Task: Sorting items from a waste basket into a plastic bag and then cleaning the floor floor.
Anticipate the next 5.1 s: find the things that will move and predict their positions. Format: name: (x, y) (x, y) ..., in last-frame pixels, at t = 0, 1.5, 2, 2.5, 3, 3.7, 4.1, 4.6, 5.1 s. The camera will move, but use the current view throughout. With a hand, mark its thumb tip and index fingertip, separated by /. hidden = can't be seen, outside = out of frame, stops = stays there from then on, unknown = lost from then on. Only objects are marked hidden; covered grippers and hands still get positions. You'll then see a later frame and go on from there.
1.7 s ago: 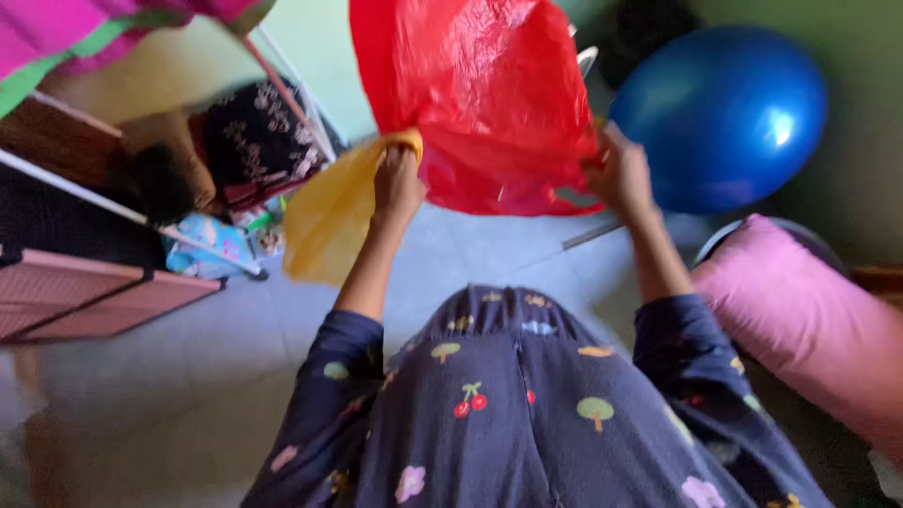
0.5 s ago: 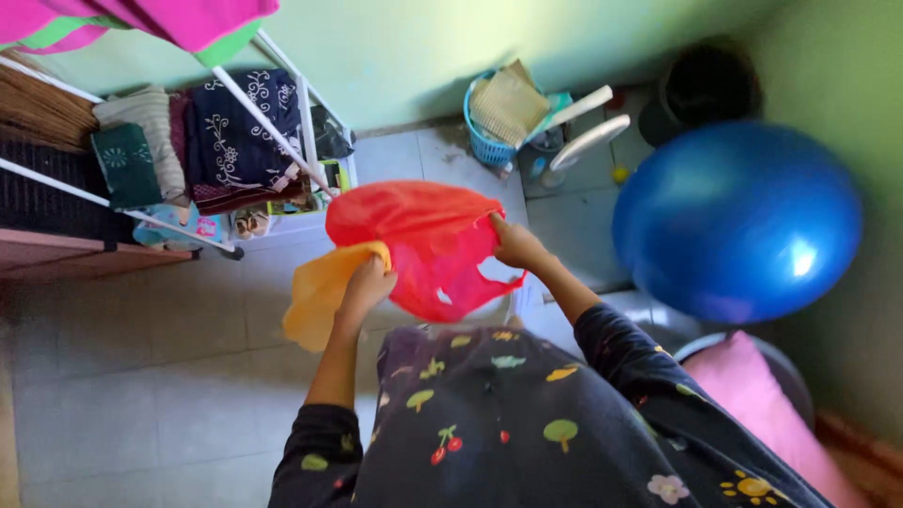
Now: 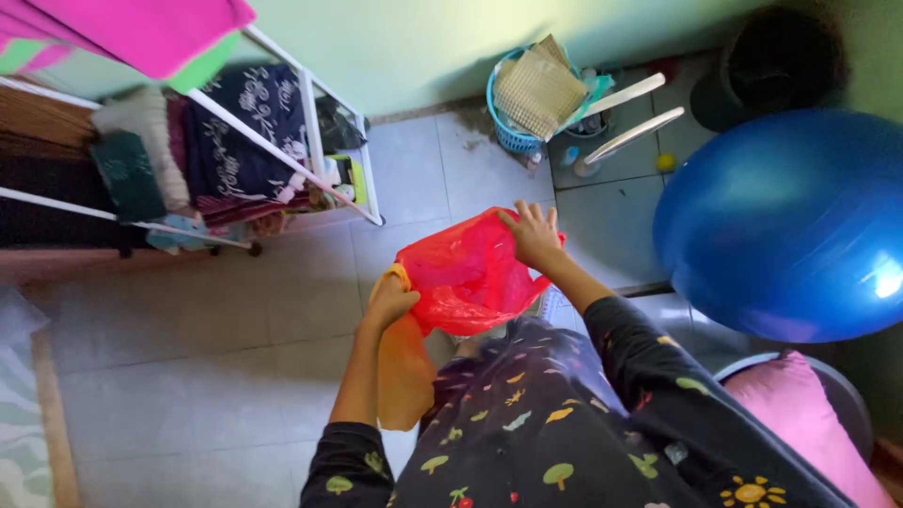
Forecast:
red plastic bag: (473, 275) (448, 205) (450, 210) (465, 205) (458, 211) (460, 215) (464, 210) (461, 220) (452, 226)
yellow plastic bag: (402, 360) (418, 255) (418, 259) (437, 256) (439, 252) (439, 251) (436, 254) (433, 258) (391, 273)
small bottle with white cap: hidden (528, 197) (528, 197) (531, 194) (534, 190) (552, 211) stops
left hand: (412, 293)/(403, 287) (438, 242)/(409, 223) (430, 232)/(412, 221) (430, 229)/(434, 226) (437, 225)/(426, 213) (439, 222)/(426, 205) (441, 235)/(441, 213) (435, 232)/(421, 207) (374, 260)/(369, 276)
right hand: (520, 240)/(499, 211) (471, 207)/(481, 184) (476, 209)/(479, 185) (531, 181)/(530, 168) (550, 183)/(552, 182) (497, 194)/(497, 194) (471, 202)/(469, 176) (506, 175)/(506, 157) (478, 185)/(475, 180)

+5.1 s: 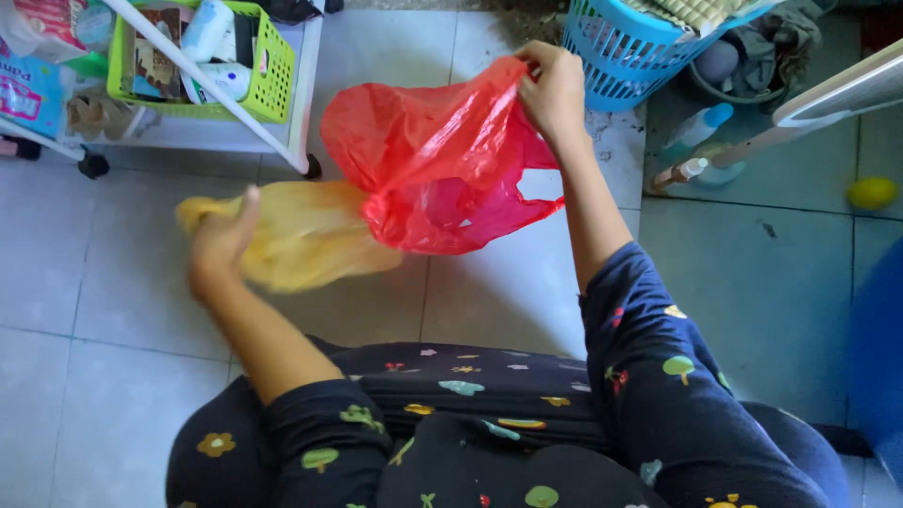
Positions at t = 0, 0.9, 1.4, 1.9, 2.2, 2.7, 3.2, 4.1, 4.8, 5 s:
red plastic bag: (437, 158) (427, 154) (435, 181) (423, 176) (407, 171) (419, 166) (438, 152) (423, 160) (411, 111) (440, 100)
yellow plastic bag: (296, 234) (244, 281) stops
beige quilted mat: (691, 11) (691, 11) outside (526, 146) (517, 236) (554, 219) (590, 28) hidden (525, 154) (537, 124)
left hand: (251, 191)/(241, 227) (390, 131)/(390, 88) (417, 150)/(421, 87) (423, 141)/(423, 67) (447, 153)/(451, 79) (457, 155)/(459, 88) (417, 172)/(418, 99) (430, 149)/(433, 78) (440, 183)/(472, 106) (466, 196)/(502, 116)
right hand: (522, 69)/(517, 55) outside outside (699, 141)/(710, 47) (656, 205)/(600, 158) (646, 182)/(595, 137) (606, 9)/outside unknown

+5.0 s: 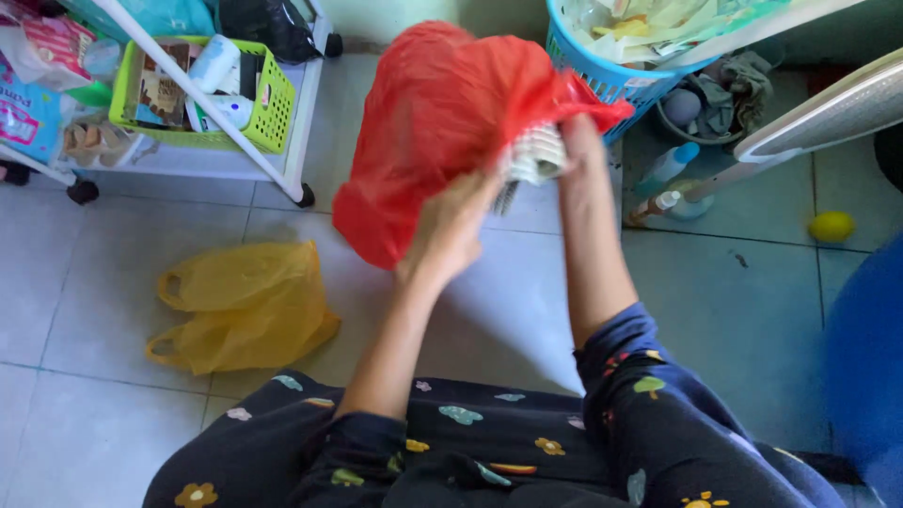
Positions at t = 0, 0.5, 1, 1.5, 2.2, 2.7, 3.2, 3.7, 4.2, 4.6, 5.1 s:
red plastic bag: (444, 130) (417, 171) (395, 180) (393, 186) (419, 235) (418, 235) (424, 221) (429, 227) (431, 223) (434, 217) (427, 223)
beige quilted mat: (533, 155) (408, 143) (393, 143) hidden hidden hidden hidden hidden hidden hidden hidden
blue plastic waste basket: (621, 59) (621, 59) (621, 59) (621, 59) (621, 59) (621, 59) (621, 59) (621, 59) (604, 73) (580, 111) (580, 111)
long white strip: (748, 28) (748, 28) (748, 28) (748, 28) (748, 28) (748, 28) (748, 28) (748, 28) (748, 28) (748, 28) (777, 84)
left hand: (466, 221)/(503, 146) (391, 190)/(366, 104) (356, 194)/(309, 106) (342, 195)/(300, 90) (396, 215)/(386, 126) (406, 221)/(412, 132) (411, 199)/(399, 114) (409, 213)/(402, 130) (408, 207)/(390, 121) (398, 202)/(376, 117) (398, 203)/(374, 120)
right hand: (556, 92)/(537, 83) (458, 149)/(456, 117) (438, 178)/(460, 155) (493, 169)/(484, 137) (450, 151)/(466, 111) (452, 208)/(432, 168) (447, 276)/(422, 233) (562, 90)/(590, 37) (580, 114)/(567, 103) (671, 173)/(686, 194) (777, 76)/(788, 58)

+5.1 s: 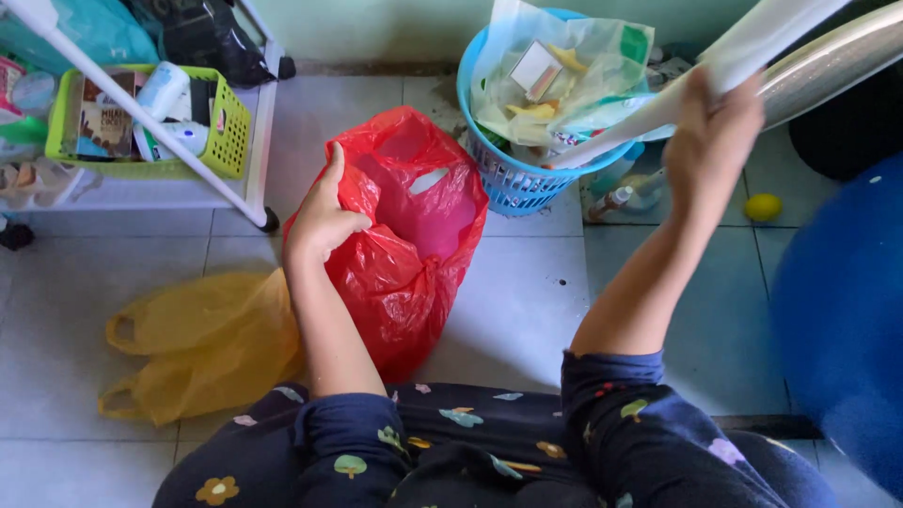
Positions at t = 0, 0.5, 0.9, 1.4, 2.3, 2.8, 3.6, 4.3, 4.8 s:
red plastic bag: (395, 240) (394, 236) (395, 242) (394, 236) (370, 261) (371, 271) (383, 267) (367, 255) (372, 253)
long white strip: (698, 87) (566, 119) (579, 75) (651, 97) hidden hidden hidden hidden hidden
left hand: (365, 222)/(332, 142) (364, 223)/(333, 143) (363, 225)/(331, 143) (355, 225)/(325, 143) (374, 237)/(360, 145) (355, 232)/(336, 153) (346, 249)/(329, 170) (309, 228)/(294, 151) (321, 227)/(289, 144)
right hand: (698, 81)/(705, 65) (563, 185)/(599, 130) (595, 133)/(608, 77) (713, 119)/(712, 93) (354, 258)/(343, 244) (353, 311)/(338, 295) (540, 161)/(599, 84) (527, 156)/(530, 49) (526, 114)/(534, 24)

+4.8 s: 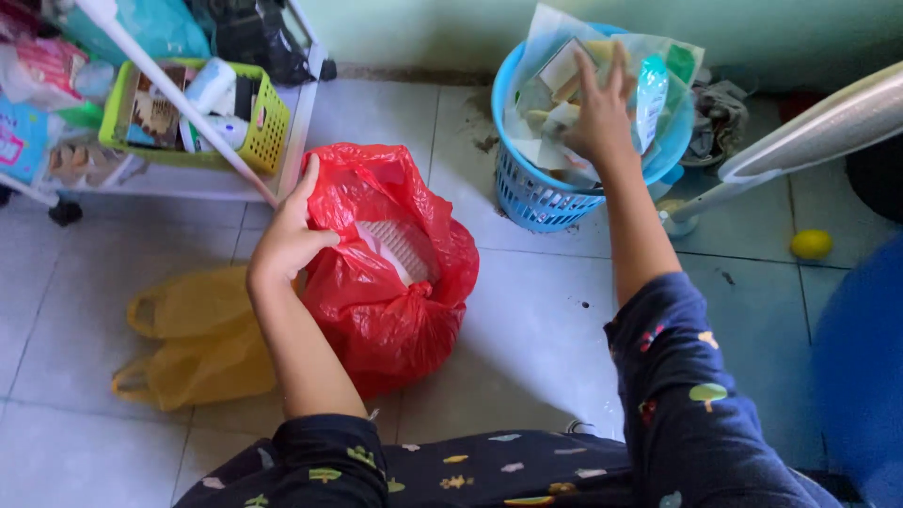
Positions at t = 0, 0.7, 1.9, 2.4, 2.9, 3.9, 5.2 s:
red plastic bag: (388, 268) (383, 266) (379, 266) (367, 291) (379, 288) (393, 253) (400, 255)
bunch of wrappers and paper scraps: (578, 96) (575, 100) (605, 96) (366, 278) hidden hidden hidden
white and green plastic packaging: (628, 68) (628, 68) (628, 68) (628, 68) (628, 68) (628, 68) (588, 100)
left hand: (339, 239)/(317, 155) (332, 239)/(308, 154) (325, 248)/(302, 160) (325, 267)/(321, 183) (346, 266)/(367, 193) (348, 235)/(348, 154) (354, 236)/(354, 156)
right hand: (557, 138)/(574, 50) (552, 148)/(569, 58) (596, 83)/(624, 61) (357, 267)/(348, 241) (343, 289)/(331, 257) (483, 190)/(468, 159) (550, 174)/(559, 131)

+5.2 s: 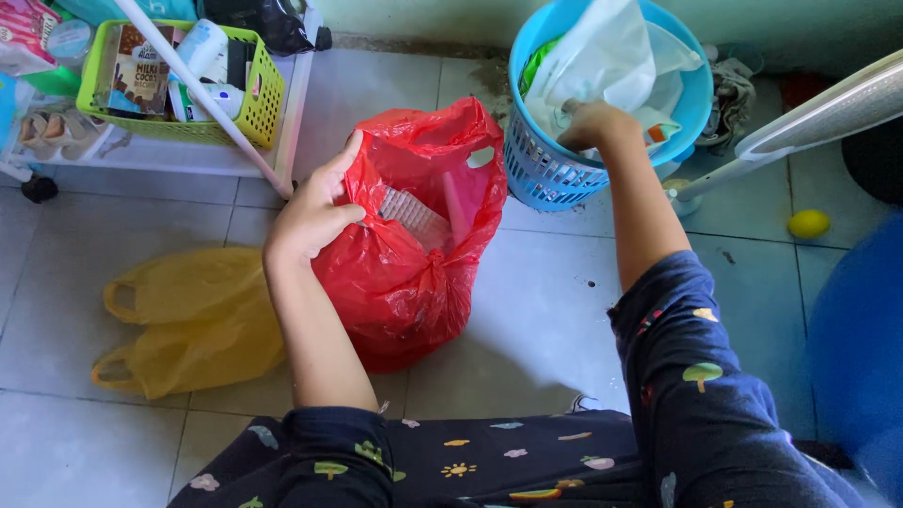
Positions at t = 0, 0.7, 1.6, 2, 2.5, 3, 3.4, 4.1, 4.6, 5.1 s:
red plastic bag: (409, 233) (404, 239) (407, 238) (406, 237) (401, 248) (396, 248) (385, 253) (384, 242) stops
white and green plastic packaging: (607, 71) (624, 71) (626, 60) (610, 101) (661, 103) (399, 264) (341, 205) stops
translucent white plastic piece: hidden hidden hidden hidden hidden (593, 95) (593, 95) (591, 84) (613, 49) (435, 195)
left hand: (362, 213)/(360, 128) (354, 210)/(344, 125) (356, 211)/(345, 132) (353, 203)/(342, 124) (347, 201)/(334, 124) (354, 215)/(363, 124) (321, 233)/(341, 148) (448, 173)/(434, 97) (562, 130)/(530, 39) (420, 188)/(429, 165)
right hand: (557, 151)/(565, 107) (601, 139)/(605, 95) (591, 117)/(672, 40) (584, 142)/(594, 141) (599, 117)/(614, 107) (382, 282)/(370, 258) (355, 255)/(345, 244) (542, 155)/(566, 76) (612, 81)/(626, 60) (579, 140)/(586, 107)

